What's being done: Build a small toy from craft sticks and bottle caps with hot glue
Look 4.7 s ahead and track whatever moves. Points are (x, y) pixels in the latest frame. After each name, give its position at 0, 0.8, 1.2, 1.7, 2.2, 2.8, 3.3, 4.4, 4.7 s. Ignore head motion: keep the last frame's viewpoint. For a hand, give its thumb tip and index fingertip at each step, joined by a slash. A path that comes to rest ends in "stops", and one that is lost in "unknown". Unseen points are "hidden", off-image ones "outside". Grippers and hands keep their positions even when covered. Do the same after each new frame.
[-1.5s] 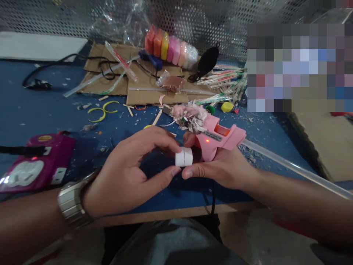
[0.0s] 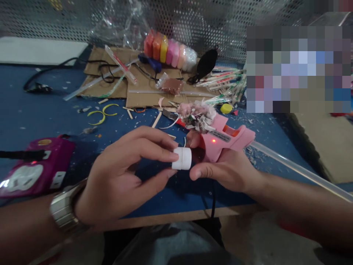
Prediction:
white bottle cap: (186, 158) (187, 159) (187, 156) (185, 156) (185, 154) (184, 156) (179, 160) (175, 160) (177, 163)
pink hot glue gun: (220, 135) (214, 134) (210, 132) (206, 136) (204, 135) (211, 134) (207, 138) (213, 141) (213, 144)
left hand: (174, 167)/(178, 164) (173, 164)/(176, 170) (175, 163)/(178, 158) (174, 166)/(179, 158) (175, 163)/(178, 159) (172, 163)/(180, 152) (179, 168)/(180, 151) (179, 166)/(175, 145) (179, 166)/(176, 151)
right hand: (181, 180)/(191, 155) (184, 166)/(188, 158) (182, 164)/(190, 157) (178, 173)/(182, 160) (177, 173)/(183, 161) (179, 163)/(186, 152) (176, 177)/(184, 161) (175, 169)/(184, 156) (173, 175)/(173, 150)

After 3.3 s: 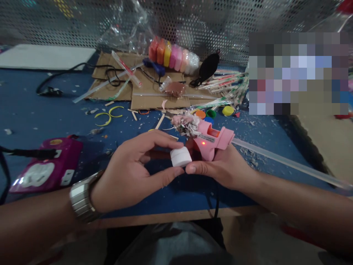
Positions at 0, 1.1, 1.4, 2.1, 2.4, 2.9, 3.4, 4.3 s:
white bottle cap: (180, 154) (179, 152) (181, 155) (180, 154) (179, 154) (180, 154) (179, 155) (180, 144)
white bottle cap: (182, 160) (178, 160) (180, 163) (180, 162) (179, 162) (181, 161) (179, 162) (182, 150)
pink hot glue gun: (208, 138) (214, 142) (215, 144) (216, 146) (216, 146) (213, 145) (214, 144) (223, 133)
left hand: (181, 167)/(182, 151) (181, 165)/(178, 146) (182, 165)/(178, 151) (179, 166)/(178, 152) (177, 165)/(177, 153) (178, 165)/(179, 152) (178, 168)/(179, 154) (186, 160)/(175, 141)
right hand: (179, 176)/(187, 161) (177, 168)/(186, 156) (176, 173)/(176, 150) (178, 171)/(184, 158) (179, 171)/(182, 154) (176, 175)/(184, 159) (176, 176)/(183, 156) (180, 158)/(191, 147)

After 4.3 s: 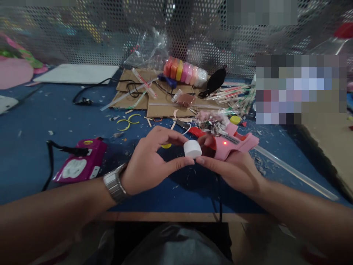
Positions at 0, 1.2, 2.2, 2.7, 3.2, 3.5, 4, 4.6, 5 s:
white bottle cap: (192, 147) (201, 138) (201, 140) (197, 151) (197, 153) (197, 152) (198, 151) stops
white bottle cap: (194, 153) (202, 143) (202, 145) (198, 156) (197, 159) (197, 157) stops
craft stick frame with yellow cap wheel: (167, 145) (173, 150) (177, 157) (176, 158) (179, 160) (180, 161) (181, 162) stops
left hand: (197, 162)/(187, 145) (177, 149)/(181, 151) (179, 146)/(177, 147) (180, 149)/(178, 151) (179, 153)/(178, 159) (183, 155)/(182, 155) (184, 156)/(185, 154) (183, 156)/(185, 156) (183, 157)/(187, 157)
right hand: (192, 159)/(201, 150) (202, 147)/(207, 143) (203, 148)/(207, 142) (200, 161)/(210, 155) (198, 163)/(208, 161) (199, 161)/(208, 161) (201, 158)/(207, 157) (201, 158)/(205, 153) (201, 158)/(207, 157)

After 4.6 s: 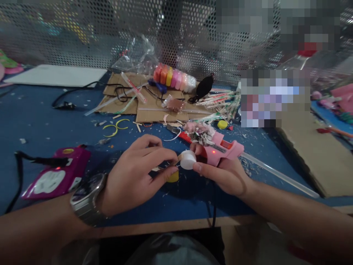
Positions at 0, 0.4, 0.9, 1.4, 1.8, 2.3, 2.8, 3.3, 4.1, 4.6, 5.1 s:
white bottle cap: (188, 157) (189, 158) (189, 159) (191, 160) (193, 163) (195, 162) (197, 160) (191, 156) (186, 166) stops
white bottle cap: (188, 163) (189, 164) (190, 165) (192, 166) (195, 168) (196, 166) (198, 165) (192, 163) (186, 169) stops
pink hot glue gun: (216, 146) (216, 147) (214, 148) (212, 148) (209, 151) (204, 154) (225, 148) (225, 150) (212, 151) (207, 153) (208, 152)
craft stick frame with yellow cap wheel: (172, 171) (172, 171) (172, 174) (174, 176) (176, 175) (178, 176) (174, 159) (171, 157) (168, 163) (163, 166) (164, 166)
left hand: (173, 163)/(175, 163) (172, 163)/(177, 164) (175, 166)/(179, 166) (175, 168)/(180, 169) (172, 171)/(183, 172) (173, 172)/(184, 176) (182, 168)/(176, 155) (178, 167)/(178, 159) (178, 170)/(179, 161) (184, 175)/(184, 167) (179, 173)/(179, 170)
right hand: (190, 164)/(195, 159) (190, 165)/(196, 163) (187, 169)/(194, 165) (185, 172)/(190, 165) (184, 176)/(187, 164) (185, 172)/(193, 169) (195, 157)/(196, 157) (191, 163)/(192, 157) (182, 175)/(183, 159) (180, 174)/(182, 158) (182, 173)/(186, 158)

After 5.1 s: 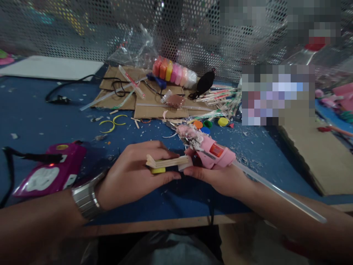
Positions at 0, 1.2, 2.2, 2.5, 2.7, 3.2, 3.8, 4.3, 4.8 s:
white bottle cap: (185, 163) (184, 164) (186, 164) (187, 165) (187, 165) (191, 158) (191, 155) (190, 156) hidden
white bottle cap: (186, 167) (185, 167) (187, 169) (187, 170) (186, 170) (191, 164) (192, 158) (191, 159) hidden
pink hot glue gun: (208, 149) (206, 150) (208, 151) (207, 152) (206, 151) (213, 146) (219, 146) (228, 151) (216, 150)
craft stick frame with yellow cap wheel: (163, 164) (162, 162) (160, 164) (160, 165) (160, 165) (162, 165) (167, 174) (178, 185) (173, 190)
left hand: (178, 171)/(177, 168) (180, 171)/(181, 164) (183, 172)/(182, 167) (183, 174)/(183, 167) (181, 167)/(183, 161) (181, 165)/(174, 163) (185, 180)/(175, 159) (183, 176)/(177, 151) (183, 173)/(180, 181)
right hand: (181, 171)/(185, 156) (178, 171)/(180, 156) (181, 170)/(181, 153) (181, 170)/(186, 160) (180, 169)/(188, 163) (187, 161)/(189, 156) (188, 165)/(191, 152) (190, 166)/(194, 164) (185, 170)/(186, 165)

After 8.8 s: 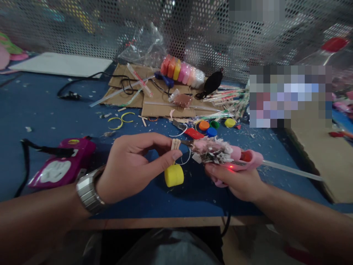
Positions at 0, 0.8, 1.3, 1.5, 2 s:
pink hot glue gun: (226, 156) (239, 133) (233, 139) (224, 140) (216, 142)
right hand: (203, 163)/(204, 169) (206, 143)/(216, 145) (202, 147)/(206, 149) (196, 154)/(197, 143) (195, 161)/(198, 144)

